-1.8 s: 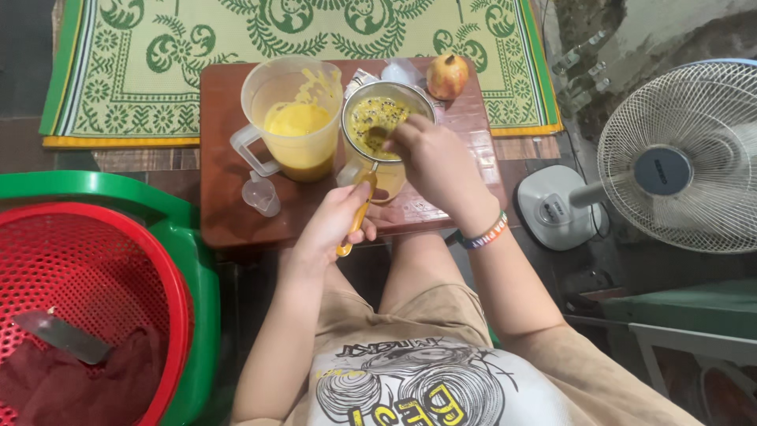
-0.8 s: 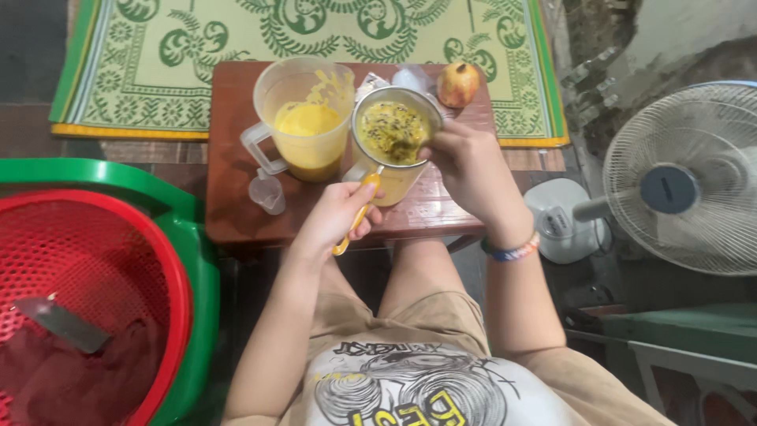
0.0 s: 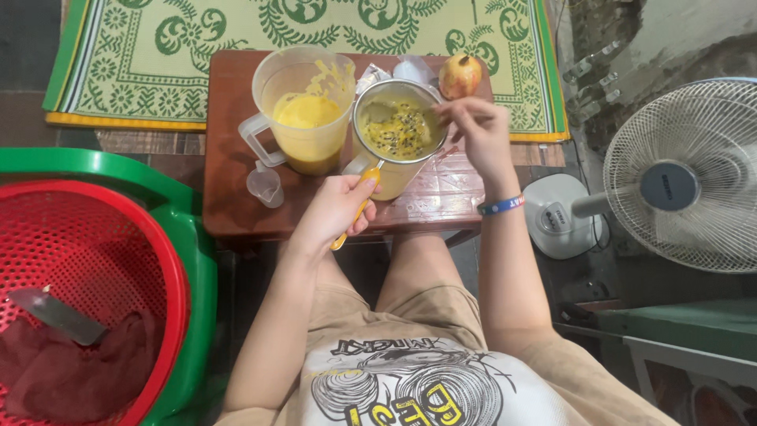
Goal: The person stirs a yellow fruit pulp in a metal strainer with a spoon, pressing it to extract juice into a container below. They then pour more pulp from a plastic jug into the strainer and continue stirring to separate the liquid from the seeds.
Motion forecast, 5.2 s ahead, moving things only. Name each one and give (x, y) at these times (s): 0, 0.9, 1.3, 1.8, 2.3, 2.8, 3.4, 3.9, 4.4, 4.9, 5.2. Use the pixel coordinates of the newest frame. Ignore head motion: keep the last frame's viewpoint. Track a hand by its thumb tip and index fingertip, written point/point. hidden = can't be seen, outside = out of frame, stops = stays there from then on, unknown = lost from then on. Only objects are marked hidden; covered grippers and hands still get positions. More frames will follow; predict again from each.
metal spoon: (421, 110) (450, 109) (454, 110) (442, 136) (447, 152) (443, 124) (448, 126) (443, 131) (459, 124) (454, 134) (448, 138)
right hand: (449, 105)/(438, 115) (475, 105)/(460, 110) (490, 106)/(473, 112) (475, 126)/(449, 139) (481, 137)/(457, 158) (477, 132)/(456, 138) (454, 132)/(449, 137) (460, 125)/(450, 135) (478, 120)/(464, 134) (465, 129)/(458, 140) (462, 131)/(449, 147)

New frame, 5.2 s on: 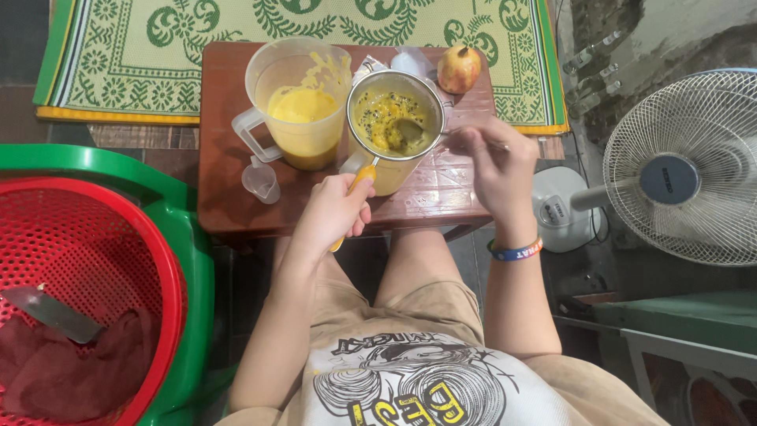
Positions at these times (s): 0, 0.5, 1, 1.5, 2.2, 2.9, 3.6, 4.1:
metal spoon: (445, 134) (428, 132) (423, 155) (432, 107) (417, 104) (448, 139) (421, 125) (418, 131)
right hand: (459, 127)/(446, 143) (454, 114)/(432, 141) (435, 128)/(421, 160) (451, 108)/(438, 117) (434, 108)/(422, 115) (461, 121)/(454, 147) (415, 137)/(410, 140) (418, 138)/(412, 142)

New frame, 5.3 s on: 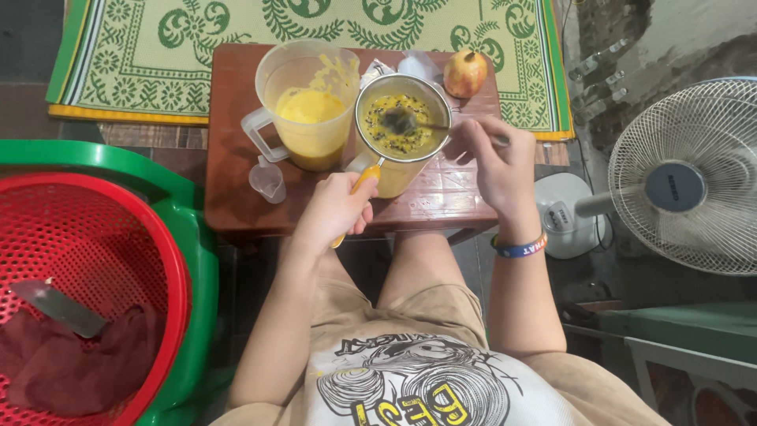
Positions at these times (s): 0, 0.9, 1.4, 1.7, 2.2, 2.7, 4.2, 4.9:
metal spoon: (440, 128) (452, 126) (452, 124) (455, 124) (452, 136) (452, 142) (440, 112) (442, 109)
right hand: (464, 121)/(448, 136) (472, 114)/(458, 123) (467, 116)/(457, 125) (463, 118)/(455, 127) (476, 121)/(460, 133) (476, 121)/(460, 140) (466, 100)/(454, 108) (464, 104)/(453, 109)

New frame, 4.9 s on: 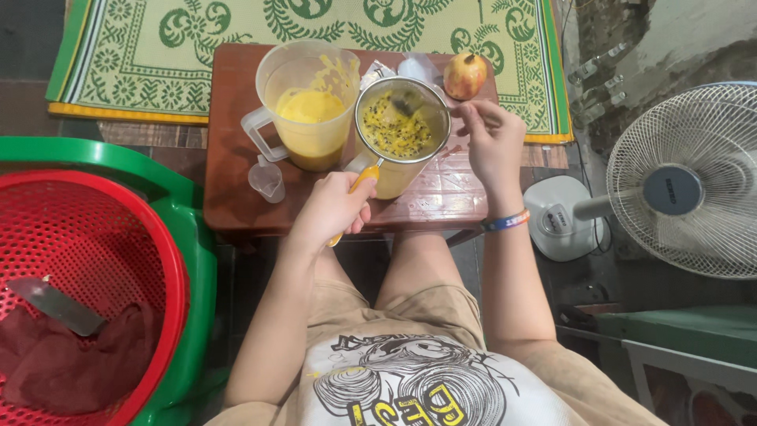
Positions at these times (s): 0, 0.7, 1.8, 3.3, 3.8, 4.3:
metal spoon: (442, 110) (445, 118) (449, 127) (444, 127) (447, 118) (433, 121)
right hand: (464, 105)/(453, 110) (456, 110)/(449, 113) (470, 118)/(459, 127) (461, 113)/(450, 122) (456, 114)/(449, 120) (447, 114)/(439, 118)

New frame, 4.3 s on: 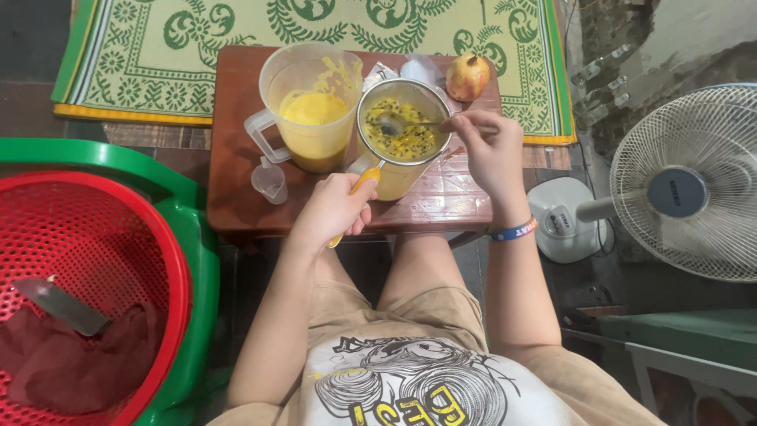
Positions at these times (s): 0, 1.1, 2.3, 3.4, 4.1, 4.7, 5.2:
metal spoon: (434, 124) (434, 126) (439, 134) (449, 138) (442, 139) (446, 132) (455, 120)
right hand: (448, 116)/(440, 121) (448, 117)/(444, 121) (456, 122)/(450, 127) (467, 131)/(465, 140) (456, 132)/(453, 139) (463, 124)/(455, 132) (470, 117)/(462, 127)

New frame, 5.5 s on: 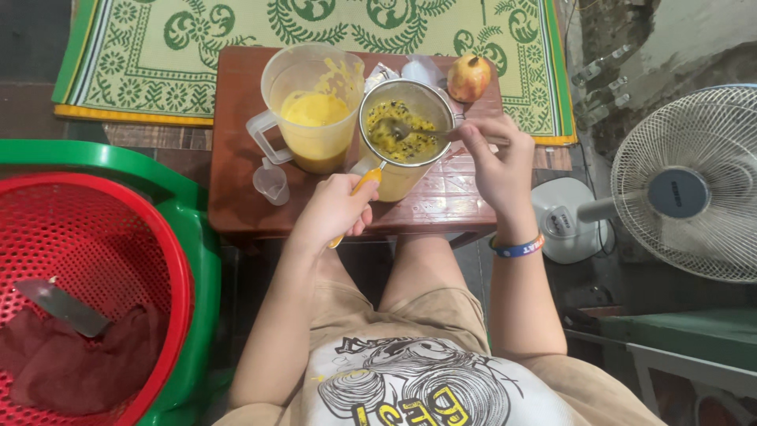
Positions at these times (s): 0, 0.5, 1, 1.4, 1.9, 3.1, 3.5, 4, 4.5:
metal spoon: (439, 134) (431, 136) (431, 134) (432, 133) (427, 134) (466, 117) (443, 139) (442, 142) (434, 137)
right hand: (459, 122)/(451, 129) (454, 124)/(446, 130) (453, 124)/(446, 131) (456, 118)/(447, 126) (455, 122)/(447, 131) (489, 111)/(475, 122) (468, 119)/(457, 132) (464, 125)/(455, 142) (462, 125)/(450, 139)

